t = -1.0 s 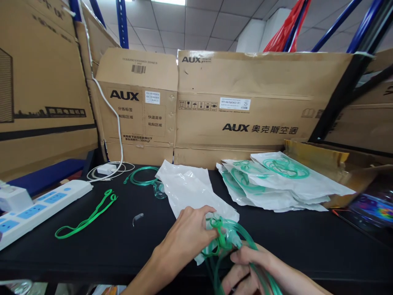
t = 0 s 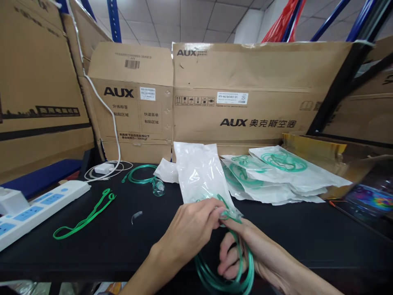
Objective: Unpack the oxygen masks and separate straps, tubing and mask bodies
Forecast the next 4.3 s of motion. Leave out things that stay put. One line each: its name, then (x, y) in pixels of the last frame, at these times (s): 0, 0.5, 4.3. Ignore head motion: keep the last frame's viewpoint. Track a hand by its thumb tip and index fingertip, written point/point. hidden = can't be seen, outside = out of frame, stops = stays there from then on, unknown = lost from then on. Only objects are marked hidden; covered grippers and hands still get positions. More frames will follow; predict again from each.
green oxygen mask with strap and coiled tubing: (222, 242) (225, 244) (214, 207)
white and clear packaging pouch: (201, 180) (196, 189) (217, 212)
left hand: (218, 207)/(224, 213) (224, 212)/(228, 216) (241, 233)/(253, 240)
right hand: (219, 216)/(215, 224) (216, 209)/(215, 241) unknown

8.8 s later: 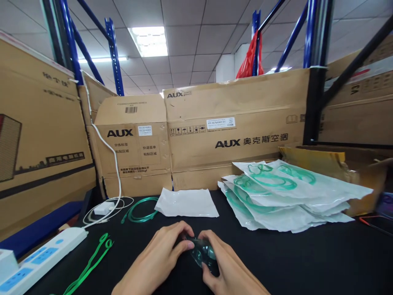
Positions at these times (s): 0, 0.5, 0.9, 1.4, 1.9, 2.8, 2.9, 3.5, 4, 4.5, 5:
clear green mask body: (203, 252) (204, 247) (207, 249) (208, 249) (210, 246) (205, 234) (204, 233) (203, 234) (205, 236) (210, 237) (211, 238)
small metal nose clip: hidden (186, 235) (190, 237) (194, 240) (195, 237) (192, 219) (193, 217) (198, 220) (203, 223) (204, 226) (205, 230)
left hand: (187, 242)/(192, 237) (189, 243)/(192, 224) (195, 245)/(199, 227) (198, 246)/(206, 230) (195, 238)/(205, 224) (192, 218)/(189, 225) (192, 217)/(187, 223) (197, 220)/(197, 233) (196, 224)/(199, 234) (199, 227)/(199, 234) (198, 231)/(200, 240)
right hand: (206, 263)/(197, 242) (203, 253)/(194, 243) (201, 254)/(195, 244) (202, 242)/(200, 236) (204, 241)/(200, 234) (201, 242)/(197, 224) (200, 242)/(198, 222) (205, 220)/(198, 223) (204, 225)/(202, 229) (202, 228)/(202, 228) (204, 229)/(205, 235)

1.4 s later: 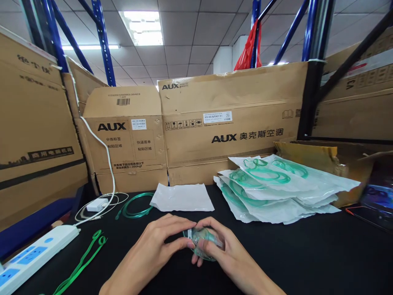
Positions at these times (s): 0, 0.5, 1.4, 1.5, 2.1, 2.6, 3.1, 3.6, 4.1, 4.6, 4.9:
clear green mask body: (204, 243) (205, 241) (201, 229) (200, 228) (198, 229) (201, 232) (206, 232) (207, 233) (208, 237) (211, 240) (212, 239)
small metal nose clip: (190, 234) (191, 232) (188, 214) (189, 212) (194, 216) (198, 219) (200, 221) (201, 225) (201, 230) (204, 234) (204, 232)
left hand: (193, 241)/(201, 225) (191, 233)/(201, 219) (188, 213)/(184, 220) (188, 212)/(183, 218) (193, 216)/(193, 228) (192, 220)/(195, 229) (194, 222)/(195, 229) (194, 227)/(196, 235) (197, 233)/(198, 240) (203, 237)/(201, 243) (204, 236)/(199, 241)
right hand: (197, 238)/(196, 231) (199, 237)/(196, 229) (196, 238)/(193, 219) (196, 237)/(193, 218) (201, 216)/(194, 219) (200, 220)/(197, 225) (197, 224)/(198, 223) (200, 225)/(201, 230) (200, 232)/(200, 236) (204, 239)/(203, 240) (203, 239)/(205, 241)

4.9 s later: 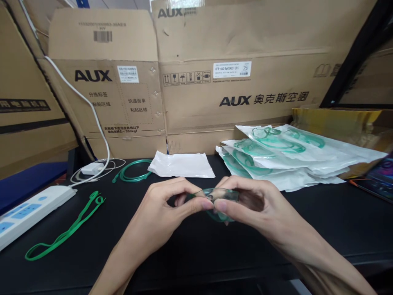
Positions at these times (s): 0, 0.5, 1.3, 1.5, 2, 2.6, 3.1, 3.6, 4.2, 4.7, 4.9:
clear green mask body: (219, 204) (216, 199) (209, 202) (206, 205) (208, 211) (215, 209) (206, 192) (209, 190) (205, 214) (207, 201) (212, 191)
small metal nose clip: (209, 197) (214, 189) (209, 191) (206, 202) (208, 219) (211, 203) (200, 183) (198, 181) (197, 215) (200, 196) (204, 183)
green elastic strap: (68, 231) (68, 231) (68, 231) (68, 231) (68, 231) (68, 231) (68, 231) (68, 231) (77, 221) (135, 206) (159, 217)
left hand: (210, 201)/(204, 205) (203, 191)/(205, 189) (194, 185)/(203, 196) (194, 187)/(199, 202) (192, 196)/(204, 216) (205, 199)/(209, 211) (197, 180)/(186, 204) (200, 181)/(201, 200) (118, 199)/(121, 199) (190, 191)/(190, 188) (189, 186)/(189, 177)
right hand: (212, 205)/(214, 206) (223, 183)/(219, 195) (222, 184)/(211, 193) (219, 191)/(209, 198) (219, 203)/(213, 218) (214, 191)/(207, 192) (197, 202)/(194, 175) (201, 195)/(197, 173) (207, 220)/(201, 200) (207, 203)/(204, 192) (206, 187)/(205, 187)

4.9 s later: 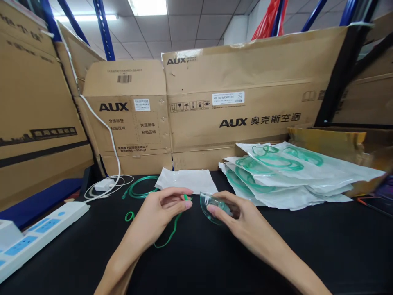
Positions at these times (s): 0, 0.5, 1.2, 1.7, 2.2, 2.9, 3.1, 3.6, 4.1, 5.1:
clear green mask body: (214, 208) (209, 200) (208, 199) (208, 200) (218, 194) (217, 193) (216, 193) (213, 196) (213, 198) (208, 196)
small metal nose clip: (206, 201) (207, 191) (207, 193) (208, 193) hidden hidden hidden hidden hidden hidden
green elastic strap: (169, 229) (169, 235) (169, 235) (169, 234) (172, 233) (178, 236) (178, 236) (179, 236) (179, 244) (186, 208)
left hand: (193, 203)/(193, 194) (200, 207)/(199, 195) (200, 203)/(198, 193) (199, 199)/(197, 189) (203, 197)/(201, 189) (204, 198)/(201, 194) (204, 200)/(201, 195) (208, 204)/(206, 197) (207, 200)/(207, 203) (204, 203)/(204, 197)
right hand: (208, 204)/(207, 204) (208, 198)/(207, 196) (206, 199)/(212, 195) (204, 202)/(213, 197) (212, 197)/(226, 193) (216, 193)/(224, 190) (216, 195)/(223, 191) (215, 197)/(223, 184) (212, 205)/(218, 186) (211, 200)/(216, 208)

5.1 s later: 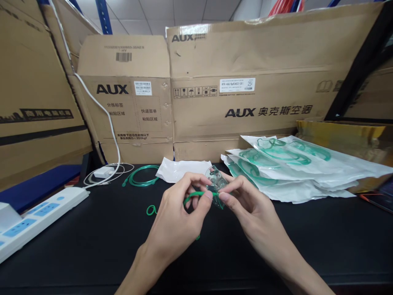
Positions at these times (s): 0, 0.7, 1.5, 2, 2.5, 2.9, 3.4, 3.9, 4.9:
clear green mask body: (216, 186) (209, 194) (204, 192) (216, 204) (223, 200) (224, 199) (235, 190) (224, 191) (220, 197)
small metal nose clip: hidden hidden hidden hidden (218, 193) (220, 192) (230, 185) hidden hidden
green elastic strap: (195, 197) (204, 202) (206, 194) (158, 220) (183, 216) (185, 212) (193, 244) (218, 229) (207, 237)
left hand: (210, 192)/(211, 187) (215, 206)/(218, 194) (209, 205)/(212, 193) (221, 216)/(230, 199) (145, 202)/(143, 205) (140, 212)/(139, 215) (145, 206)/(139, 208) (203, 192)/(204, 193) (203, 193)/(204, 200)
right hand: (219, 190)/(224, 198) (221, 189)/(225, 199) (255, 170)/(259, 178) (214, 199)/(211, 184) (216, 199)/(212, 187) (217, 200)/(213, 188) (224, 190)/(222, 178) (224, 198)/(215, 180) (215, 209)/(211, 189)

